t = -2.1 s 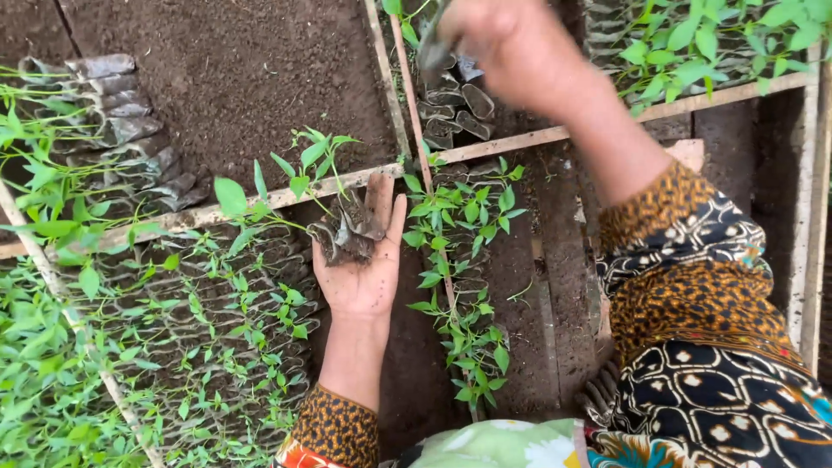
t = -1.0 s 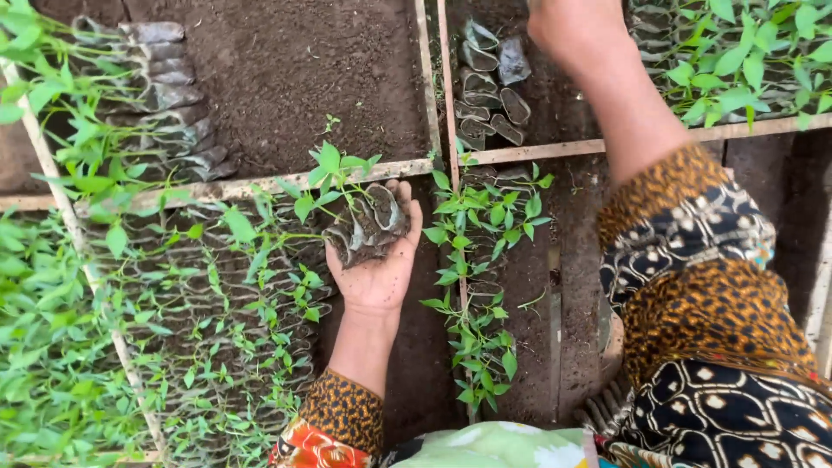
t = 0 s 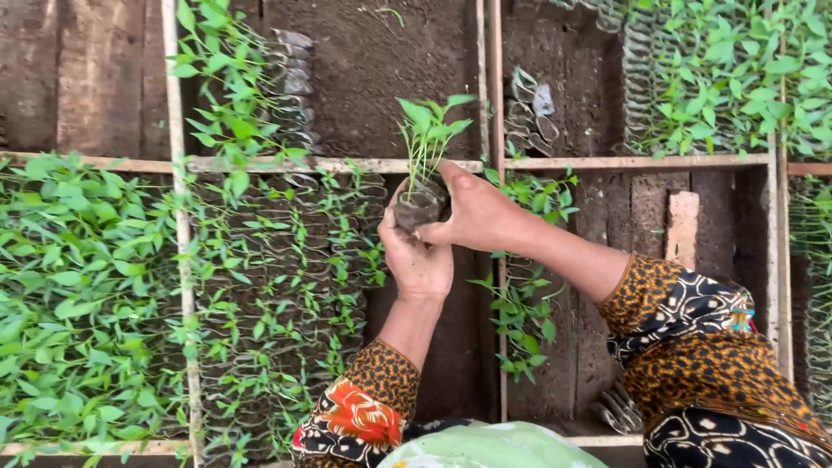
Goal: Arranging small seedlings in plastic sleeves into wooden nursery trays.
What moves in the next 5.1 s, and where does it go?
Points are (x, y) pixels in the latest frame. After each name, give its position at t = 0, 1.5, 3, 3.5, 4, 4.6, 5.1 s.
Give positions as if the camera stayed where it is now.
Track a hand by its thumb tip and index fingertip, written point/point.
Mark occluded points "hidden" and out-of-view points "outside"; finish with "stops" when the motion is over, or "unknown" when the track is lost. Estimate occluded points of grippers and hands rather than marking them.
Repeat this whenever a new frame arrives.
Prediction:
bunch of sleeved seedlings: (420, 204) (258, 7) stops
bunch of sleeved seedlings: hidden hidden hidden hidden (522, 15) (501, 232) (443, 194)
left hand: (386, 206)/(402, 183) (314, 260)/(349, 251) (438, 219)/(463, 217) (430, 209)/(453, 207) (438, 214)/(463, 213) (473, 188)/(519, 216) (425, 173)/(457, 177)
right hand: (412, 239)/(430, 169) (361, 0)/outside (541, 75)/(527, 62) unknown

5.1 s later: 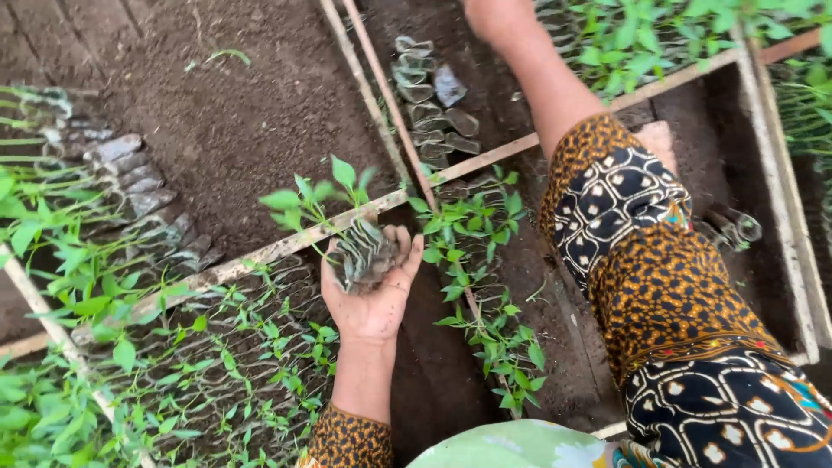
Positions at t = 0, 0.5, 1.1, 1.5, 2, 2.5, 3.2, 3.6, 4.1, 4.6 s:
bunch of sleeved seedlings: (361, 255) (338, 244) (362, 331) (374, 362) (415, 375) (401, 367) (382, 306) (369, 274) (395, 320) (386, 356)
grey plastic soil sleeve: hidden hidden hidden hidden hidden (490, 120) (474, 108) stops
left hand: (331, 241)/(371, 228) (311, 242)/(346, 212) (340, 310)/(356, 272) (355, 343)/(369, 307) (382, 339)/(394, 325) (378, 345)/(395, 335) (360, 289)/(376, 263) (350, 258)/(369, 235) (366, 306)/(395, 278) (361, 330)/(381, 310)

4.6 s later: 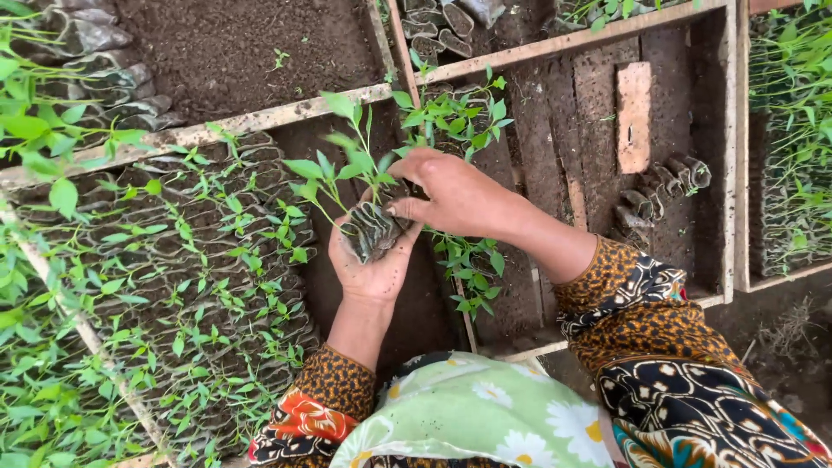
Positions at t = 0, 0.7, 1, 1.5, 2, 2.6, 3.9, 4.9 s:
bunch of sleeved seedlings: (374, 226) (272, 180) outside outside outside stops
grey plastic soil sleeve: (484, 8) (484, 8) (484, 8) (484, 8) outside outside hidden hidden
left hand: (348, 208)/(369, 193) (221, 213)/(229, 166) (212, 225)/(239, 180) (213, 223)/(239, 183) (248, 232)/(271, 200) (337, 227)/(359, 203) (358, 239)/(373, 216) (348, 237)/(365, 214)
right hand: (390, 200)/(395, 173) (280, 224)/(246, 142) outside outside outside outside outside outside

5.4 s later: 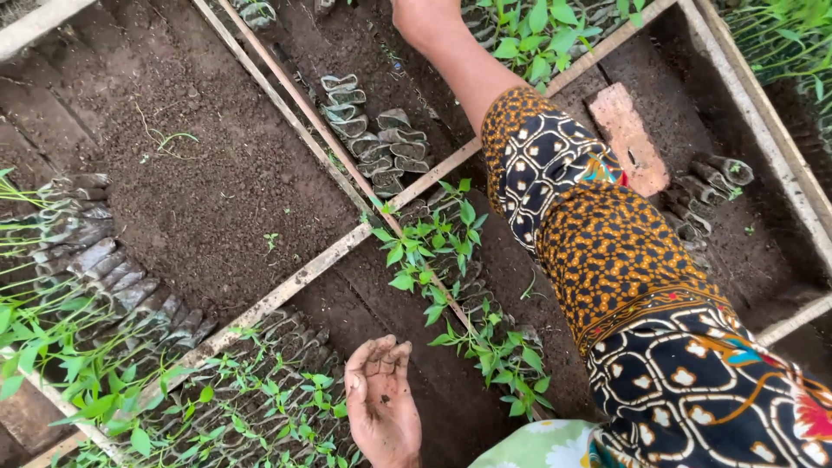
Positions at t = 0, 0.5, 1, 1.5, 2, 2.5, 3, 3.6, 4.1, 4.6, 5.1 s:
bunch of sleeved seedlings: hidden hidden (394, 301) (315, 293) (300, 297) (323, 367) (329, 403) (331, 421) (337, 434) (335, 401) (317, 425)
single seedling in grey sleeve: hidden hidden (327, 37) (281, 104) (238, 166) (286, 394) hidden hidden hidden hidden hidden
left hand: (357, 377)/(371, 346) (366, 354)/(384, 324) (347, 277)/(386, 276) (286, 286)/(312, 275) (270, 303)/(296, 260) (299, 351)/(318, 339) (307, 385)/(322, 373) (304, 405)/(322, 394) (311, 412)/(327, 401) (303, 402)/(321, 389) (295, 419)/(299, 398)

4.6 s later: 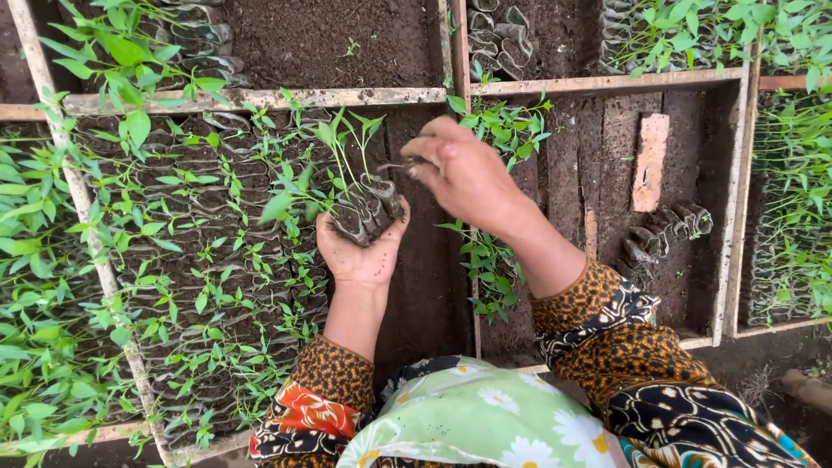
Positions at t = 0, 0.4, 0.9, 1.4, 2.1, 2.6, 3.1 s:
bunch of sleeved seedlings: (365, 209) (365, 205) (291, 50) (237, 69) (253, 59) stops
left hand: (333, 196)/(355, 194) (347, 188)/(359, 173) (299, 185)/(318, 145) (313, 187)/(339, 162) (376, 170)/(398, 160) (390, 162)/(409, 152) (419, 151)/(441, 144)
right hand: (413, 171)/(402, 165) (378, 227)/(377, 168) (280, 83)/(280, 1) (276, 93)/(243, 39) outside unknown

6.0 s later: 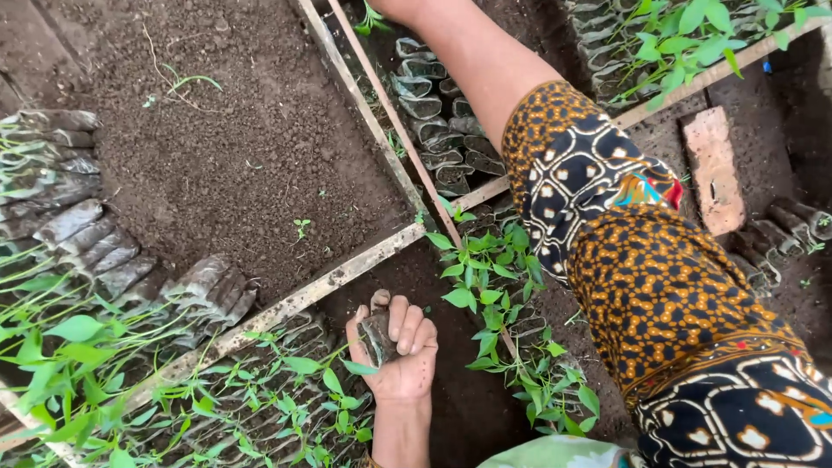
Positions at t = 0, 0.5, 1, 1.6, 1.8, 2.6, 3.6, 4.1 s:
bunch of sleeved seedlings: (377, 338) (367, 365) (442, 413) (398, 438) (405, 424) (375, 337) (371, 343) (373, 323)
left hand: (364, 307)/(380, 305) (353, 330)/(364, 318) (395, 397)/(423, 352) (378, 411)/(388, 362) (377, 422)/(386, 361) (340, 337)/(354, 302) (341, 331)/(348, 311) (338, 326)/(365, 290)

